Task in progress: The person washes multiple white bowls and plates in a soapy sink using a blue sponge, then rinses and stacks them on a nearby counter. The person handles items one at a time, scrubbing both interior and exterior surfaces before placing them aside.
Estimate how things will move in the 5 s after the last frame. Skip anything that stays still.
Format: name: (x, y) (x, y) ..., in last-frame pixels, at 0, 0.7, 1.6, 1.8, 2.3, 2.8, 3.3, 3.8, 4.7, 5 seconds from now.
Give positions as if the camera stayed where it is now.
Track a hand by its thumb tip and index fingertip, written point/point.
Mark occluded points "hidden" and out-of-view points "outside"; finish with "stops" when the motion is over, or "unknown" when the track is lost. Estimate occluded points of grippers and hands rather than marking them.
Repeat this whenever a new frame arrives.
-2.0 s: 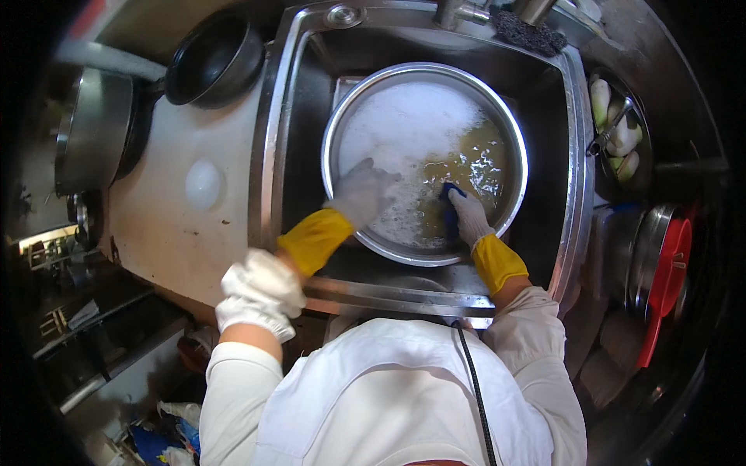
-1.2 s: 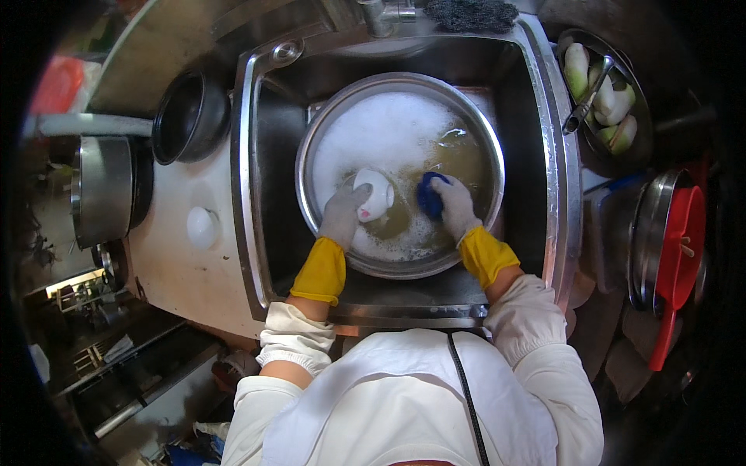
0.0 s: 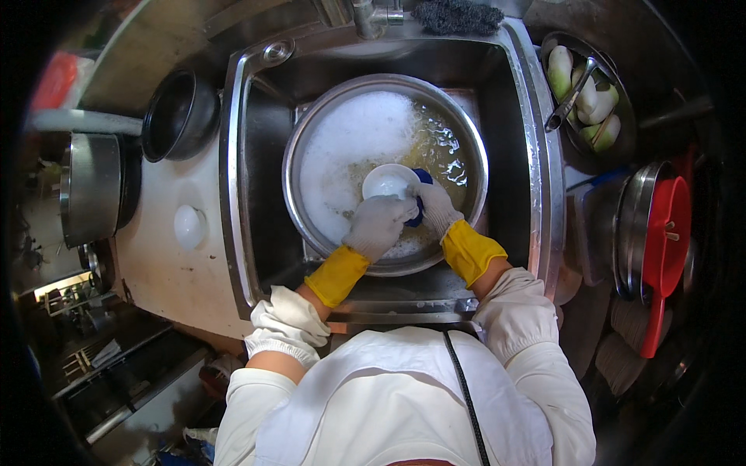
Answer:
blue sponge cloth: (420, 192) (388, 197) (404, 208) (381, 201) (363, 200) (364, 212) (376, 200) (386, 189) (384, 243) (392, 206)
small white bowl with pink flower: (389, 189) (382, 208) (380, 187) (363, 201) (378, 178) (370, 198) (350, 194) (377, 203) (386, 197) (384, 201)
left hand: (403, 216)/(406, 203) (375, 185)/(381, 191) (360, 183)/(368, 168) (363, 187)/(374, 175) (351, 170)/(356, 158) (363, 192)/(370, 176) (335, 175)/(340, 171) (373, 197)/(380, 179) (382, 196)/(383, 188) (382, 181)/(391, 185)
right hand: (407, 186)/(405, 179) (390, 213)/(387, 178) (362, 227)/(361, 218) (372, 230)/(364, 220) (364, 217)/(357, 208) (369, 224)/(359, 215) (415, 212)/(413, 195) (377, 218)/(376, 194) (370, 218)/(367, 205) (395, 177)/(389, 173)

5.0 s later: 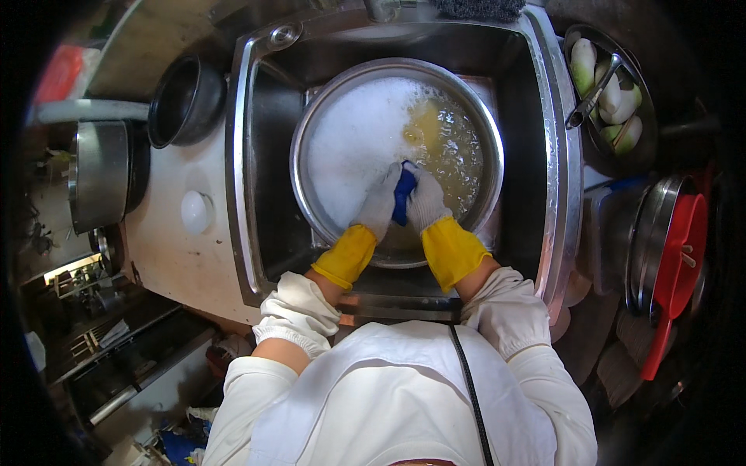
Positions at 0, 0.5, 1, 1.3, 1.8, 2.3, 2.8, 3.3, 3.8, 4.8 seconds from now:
blue sponge cloth: (403, 193) (438, 181) (417, 189) (418, 171) (389, 188) (429, 208) (438, 207) stops
small white bowl with pink flower: (394, 189) (401, 197) (408, 204) (405, 199) (380, 180) (322, 169) (195, 209) stops
left hand: (393, 167)/(403, 172) (401, 206)/(406, 184) (413, 198)/(420, 200) (397, 198)/(406, 200) (380, 183)/(381, 174) (308, 186)/(302, 165) (201, 206)/(197, 201) (367, 195)/(370, 180) (367, 195)/(365, 195) (377, 185)/(368, 182)
right hand: (407, 164)/(401, 159) (435, 183)/(437, 172) (415, 186)/(416, 174) (407, 162)/(407, 167) (390, 200)/(388, 179) (435, 208)/(433, 198) (436, 212)/(437, 200) (438, 210)/(441, 196) (435, 206)/(435, 193) (446, 212)/(440, 201)

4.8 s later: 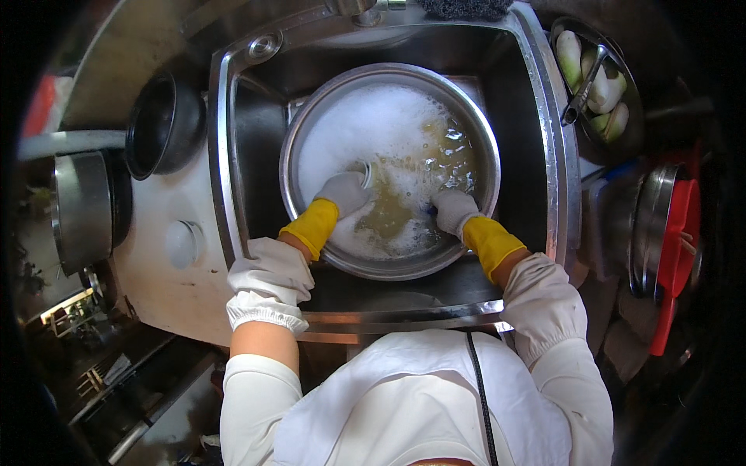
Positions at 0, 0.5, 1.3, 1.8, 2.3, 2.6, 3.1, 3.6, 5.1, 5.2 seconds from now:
blue sponge cloth: (432, 210) (431, 203) (427, 202) (405, 207) (391, 175) (399, 168) (412, 133) (428, 162) (371, 181) (370, 184)
larger plain white bowl: hidden hidden hidden (367, 199) (382, 189) (393, 182) (414, 163) (368, 177) (377, 175) (376, 178)
pale blue bowl: (364, 176) (359, 180) (354, 187) (388, 194) (390, 191) (410, 200) (431, 208) stops
left hand: (371, 194)/(361, 191) (375, 194)/(365, 188) (336, 166)/(334, 161) (362, 201)/(352, 199) (358, 186)/(346, 159) (376, 216)/(391, 190) (387, 165)/(382, 138) (347, 179)/(347, 172) (333, 174)/(333, 168) (341, 176)/(338, 168)
right hand: (444, 214)/(435, 204) (437, 212)/(432, 199) (430, 211)/(431, 197) (385, 194)/(396, 191) (402, 187)/(396, 175) (418, 179)/(406, 159) (430, 148)/(414, 123) (426, 158)/(428, 145) (369, 226)/(357, 211) (371, 227)/(357, 210)

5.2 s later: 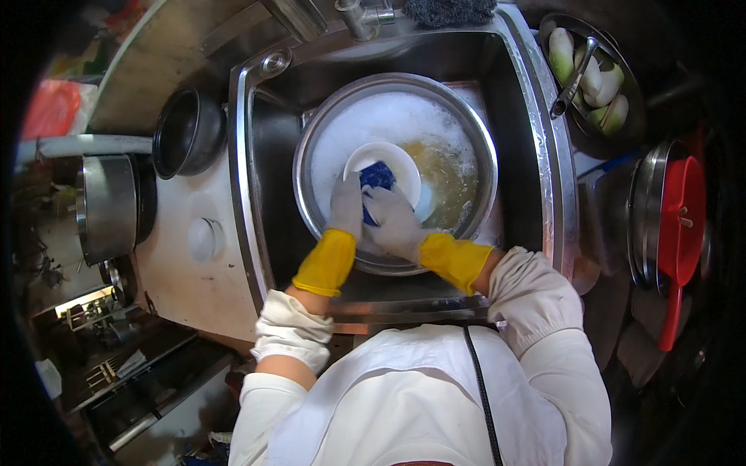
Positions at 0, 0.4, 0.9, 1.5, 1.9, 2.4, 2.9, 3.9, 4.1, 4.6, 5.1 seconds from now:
blue sponge cloth: (375, 184) (372, 187) (378, 186) (378, 182) (444, 148) (420, 164) (388, 158) (375, 164) (402, 165) (431, 190) (458, 192)
larger plain white bowl: (382, 179) (377, 179) (372, 186) (380, 178) (358, 175) (354, 172) (372, 179) (365, 191) (348, 194) (171, 250) (192, 272)
left hand: (349, 177)/(347, 170) (351, 178)/(352, 165) (352, 182)/(353, 167) (357, 180)/(355, 173) (360, 193)/(346, 169) (353, 169)/(350, 166) (366, 186)/(370, 178) (364, 186)/(368, 178) (317, 191)/(334, 190) (175, 259)/(179, 258) (198, 262)/(195, 257)
right hand: (376, 224)/(364, 208) (368, 221)/(358, 201) (375, 226)/(364, 207) (385, 213)/(377, 198) (434, 181)/(437, 150) (417, 162)/(414, 148) (373, 131)/(372, 134) (369, 153)/(367, 140) (392, 145)/(396, 145) (422, 169)/(422, 169) (453, 170)/(453, 171)

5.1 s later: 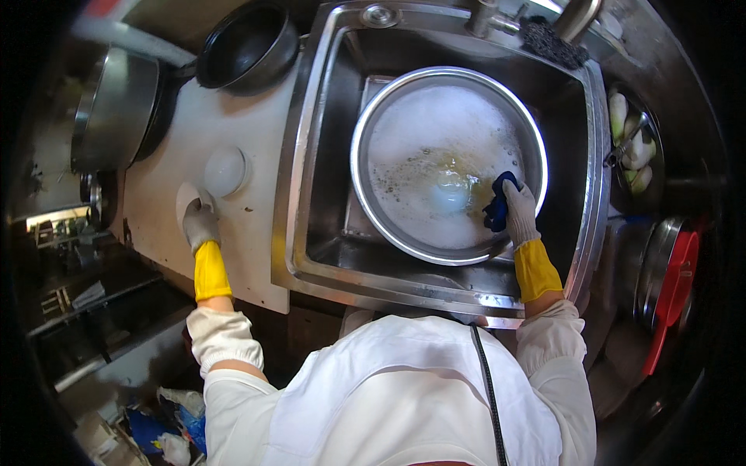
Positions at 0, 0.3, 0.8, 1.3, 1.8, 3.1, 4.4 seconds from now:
blue sponge cloth: (500, 202) (489, 207) (485, 209) (487, 174) (438, 208) (431, 185) (434, 185)
pale blue bowl: (450, 192) (450, 192) (454, 187) (416, 185) (423, 169) (434, 187) (422, 192)
left hand: (203, 197)/(199, 192) (385, 192)/(395, 167) (445, 196)/(466, 180) (411, 184)/(405, 164) (419, 167)/(406, 153) (431, 169)/(437, 162) (413, 184)/(417, 168)
right hand: (503, 180)/(500, 181) (490, 186)/(493, 185) (485, 190)/(491, 187) (481, 178)/(488, 169) (447, 184)/(437, 182) (434, 221)/(422, 202) (419, 212)/(417, 196)

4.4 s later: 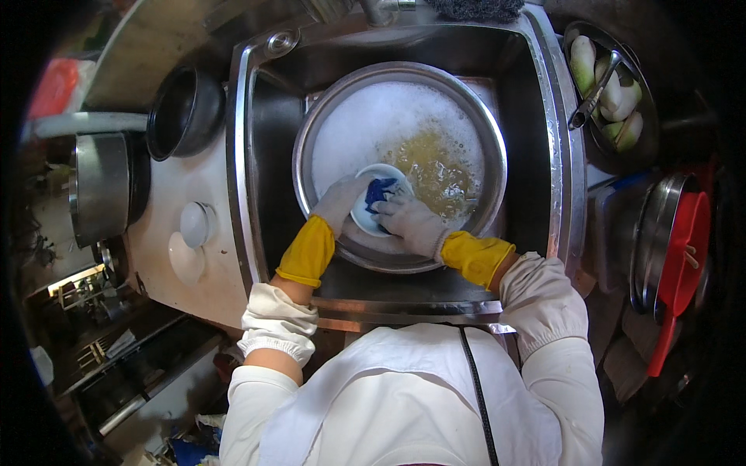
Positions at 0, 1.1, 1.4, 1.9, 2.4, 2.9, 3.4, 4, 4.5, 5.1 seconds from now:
blue sponge cloth: (379, 195) (427, 203) (422, 187) (418, 189) (411, 186) (380, 190) (423, 211) (439, 197) (452, 194) (463, 211)
pale blue bowl: (381, 199) (359, 184) (369, 183) (387, 183) (384, 192) (370, 201) (379, 196) (163, 258) (176, 254) (182, 258)
left hand: (369, 194)/(370, 176) (384, 208)/(377, 180) (372, 185)/(365, 181) (382, 189)/(375, 170) (367, 208)/(375, 184) (384, 190)/(388, 184) (390, 210)/(383, 177) (195, 252)/(193, 263) (194, 248)/(188, 237) (403, 156)/(397, 149)
right hand: (368, 226)/(363, 210) (427, 203)/(431, 188) (422, 179)/(420, 173) (411, 152)/(392, 160) (403, 161)/(405, 158) (379, 194)/(381, 175) (396, 206)/(397, 174) (449, 167)/(440, 172) (462, 166)/(456, 169) (464, 187)/(459, 189)

